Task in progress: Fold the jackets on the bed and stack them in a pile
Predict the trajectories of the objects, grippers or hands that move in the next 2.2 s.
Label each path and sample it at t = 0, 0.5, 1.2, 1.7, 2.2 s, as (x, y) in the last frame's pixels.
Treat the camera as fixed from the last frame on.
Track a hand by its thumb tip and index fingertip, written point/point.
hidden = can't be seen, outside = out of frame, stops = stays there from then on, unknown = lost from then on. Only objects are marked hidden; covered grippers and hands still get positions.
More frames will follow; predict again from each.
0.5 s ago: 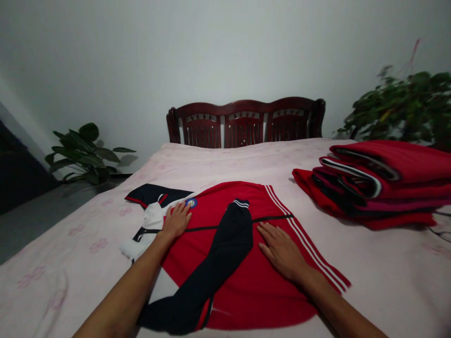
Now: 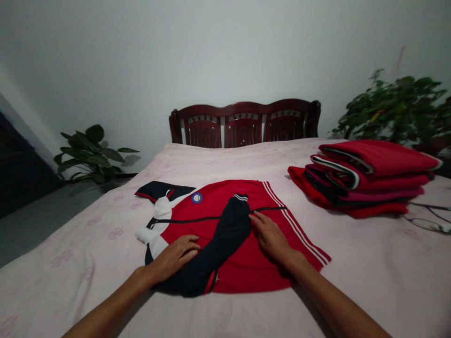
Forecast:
red jacket with navy sleeves and white collar: (222, 235) (219, 238) (220, 237) (216, 216) (218, 214)
left hand: (194, 252)/(201, 248) (162, 294)/(174, 287) (157, 263)/(164, 262) (174, 223)/(175, 222) (186, 222)/(191, 219)
right hand: (260, 230)/(250, 217) (277, 246)/(266, 240) (293, 248)/(287, 246) (269, 210)/(261, 206) unknown

